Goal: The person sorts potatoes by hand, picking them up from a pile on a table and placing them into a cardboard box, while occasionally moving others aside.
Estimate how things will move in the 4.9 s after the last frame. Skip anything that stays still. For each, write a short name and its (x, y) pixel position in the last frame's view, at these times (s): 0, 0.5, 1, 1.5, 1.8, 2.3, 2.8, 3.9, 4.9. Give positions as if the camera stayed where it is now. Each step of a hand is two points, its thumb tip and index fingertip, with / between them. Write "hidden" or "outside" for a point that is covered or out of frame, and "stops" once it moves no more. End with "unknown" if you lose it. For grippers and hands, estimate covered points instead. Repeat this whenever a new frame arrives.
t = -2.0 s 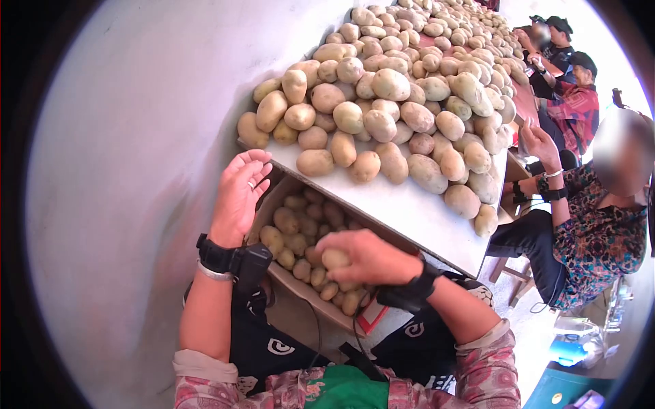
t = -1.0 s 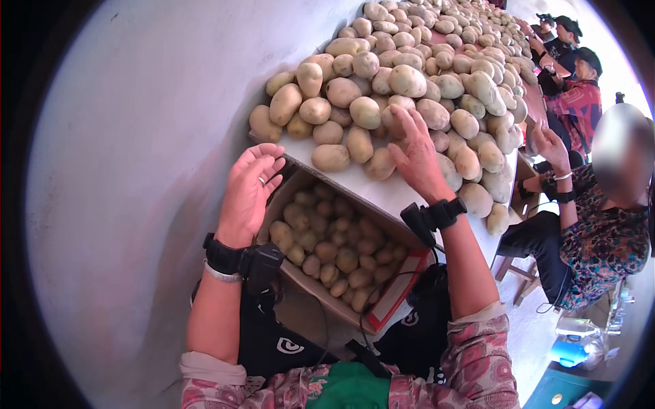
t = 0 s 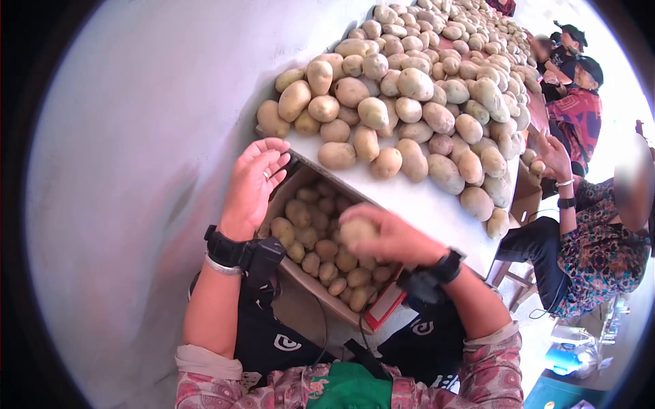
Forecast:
pale round potato: (358, 233) (341, 233) hidden hidden hidden hidden hidden hidden hidden
tan oval potato: (337, 155) (337, 155) (337, 155) (338, 160) (337, 160) (320, 172) hidden hidden hidden
small tan potato: (386, 164) (386, 164) (386, 164) (386, 164) (386, 164) (386, 164) (386, 164) (379, 165) (402, 212)
left hand: (273, 150)/(279, 143) (291, 153)/(294, 144) (333, 168)/(326, 145) (345, 174)/(328, 141) (347, 174)/(331, 144) (325, 177)/(317, 156) (349, 203)/(346, 185) (299, 160)/(299, 154) (320, 155)/(321, 150)
right hand: (357, 241)/(349, 217) (349, 253)/(341, 221) (404, 181)/(409, 155) (416, 185)/(423, 157) (431, 186)/(438, 160) (443, 180)/(450, 157) (441, 177)/(447, 155) (376, 182)/(388, 155) (398, 227)/(403, 200)

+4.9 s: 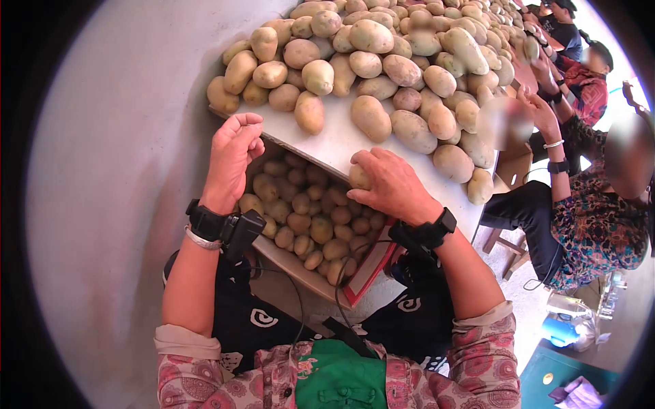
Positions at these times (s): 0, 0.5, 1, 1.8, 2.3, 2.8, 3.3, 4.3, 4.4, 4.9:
tan oblong potato: (309, 112) (309, 112) (309, 112) (309, 112) (309, 112) (309, 112) (301, 136) (309, 150) (310, 151) (282, 155)
pale yellow potato: (318, 77) (318, 77) (318, 77) (318, 77) (318, 77) (313, 81) (326, 109) hidden hidden (373, 158)
left hand: (257, 123)/(259, 118) (255, 123)/(257, 118) (255, 122)/(257, 117) (240, 125)/(242, 120) (287, 148)/(286, 127) (303, 150)/(295, 124) (310, 149)/(292, 114) (327, 166)/(311, 127) (321, 165)/(311, 131) (291, 149)/(290, 131)
right hand: (355, 193)/(359, 162) (350, 196)/(354, 169) (357, 165)/(358, 154) (329, 130)/(334, 97) (316, 102)/(333, 55) (302, 103)/(320, 59) (329, 128)/(346, 115) (335, 148)/(337, 134) (348, 152)/(351, 139) (373, 168)/(376, 142)

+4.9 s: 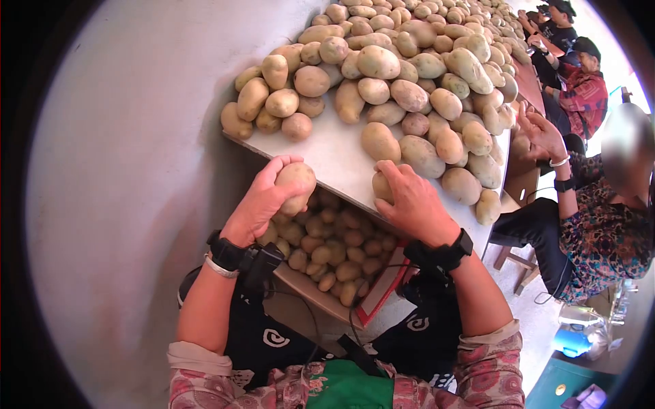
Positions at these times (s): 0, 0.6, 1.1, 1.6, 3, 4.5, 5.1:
pale yellow potato: (384, 186) (392, 187) (386, 188) (362, 213) hidden hidden hidden
long tan potato: (380, 143) (380, 143) (380, 143) (380, 143) (356, 190) hidden hidden
left hand: (304, 181)/(303, 161) (348, 213)/(350, 193) (276, 159)/(280, 150) (274, 160)/(277, 151) (266, 162)/(270, 152) (271, 161)/(276, 153) (272, 162)/(276, 153)
right hand: (383, 197)/(386, 171) (391, 199)/(399, 176) (383, 204)/(389, 175) (368, 232)/(355, 196) (374, 210)/(353, 171) (438, 158)/(437, 140) (443, 158)/(438, 138)

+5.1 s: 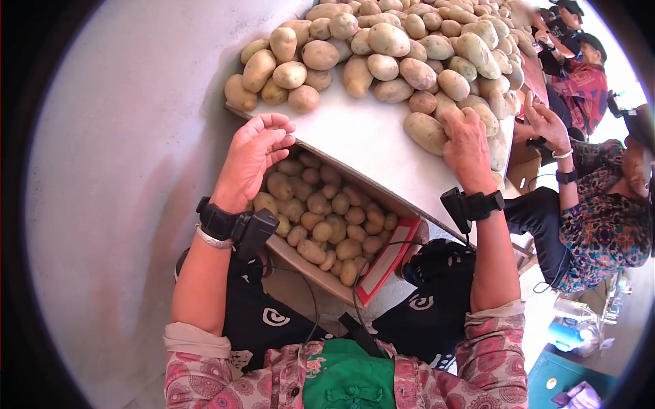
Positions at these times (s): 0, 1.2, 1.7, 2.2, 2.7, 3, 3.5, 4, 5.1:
long greyish potato: (425, 132) hidden (420, 130) (399, 163) (361, 201) (328, 283) (311, 252) stops
pale oval potato: (485, 119) (485, 119) (485, 119) (485, 119) (485, 119) (485, 119) (485, 119) (480, 115) (360, 184)
right hand: (452, 136)/(447, 116) (407, 146)/(402, 122) (429, 146)/(437, 121) (406, 185)/(415, 149) (378, 223)/(356, 183) (353, 285)/(319, 270) (380, 178)/(367, 158) (477, 134)/(487, 106) (371, 198)/(363, 162)

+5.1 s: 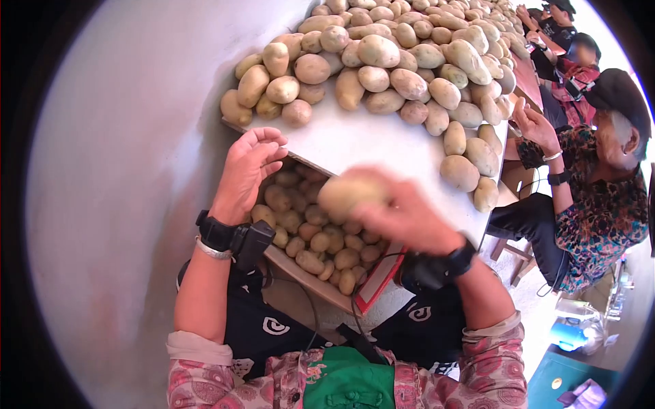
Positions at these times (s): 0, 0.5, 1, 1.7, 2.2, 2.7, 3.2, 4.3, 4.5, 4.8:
large pale potato: (378, 51) (378, 51) (378, 51) (378, 51) (371, 49) (352, 235) hidden hidden hidden hidden
left hand: (273, 141)/(276, 134) (270, 141)/(272, 133) (256, 139)/(258, 129) (217, 133)/(222, 119) (207, 144)/(211, 126) (220, 146)/(223, 132) (219, 145)/(225, 133) (201, 153)/(200, 144) (211, 153)/(209, 141) (232, 152)/(230, 140)
right hand: (362, 209)/(354, 175) (355, 242)/(344, 217) (352, 235)/(348, 222) (391, 76)/(400, 42) (379, 61)/(371, 29) (362, 254)/(345, 216) (370, 241)/(362, 233) (411, 111)/(429, 77) (403, 111)/(421, 75) (398, 104)/(423, 79)

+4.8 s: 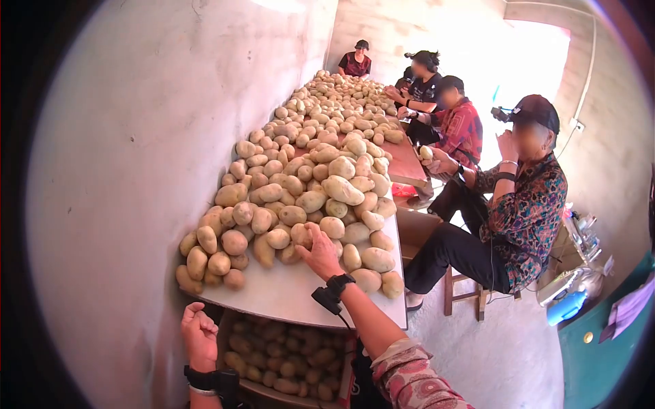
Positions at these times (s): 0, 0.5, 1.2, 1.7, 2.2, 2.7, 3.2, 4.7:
pinkish oval potato: (302, 235) (297, 248) (292, 254) (296, 254) (321, 257) (325, 255) (305, 337) hidden
small reddish potato: hidden hidden hidden hidden (315, 274) (317, 276) (317, 276) (315, 298)
left hand: (201, 313)/(198, 305) (249, 315)/(243, 299) (260, 313)/(256, 298) (261, 311)/(258, 297) (257, 307)/(255, 297) (252, 307)/(249, 295) (232, 311)/(230, 299) (207, 316)/(206, 305)
right hand: (298, 251)/(308, 226) (297, 259)/(307, 236) (287, 268)/(296, 249) (292, 261)/(301, 250) (315, 254)/(319, 250) (321, 264)/(327, 247) (312, 348)/(299, 327) (306, 310)/(307, 292)

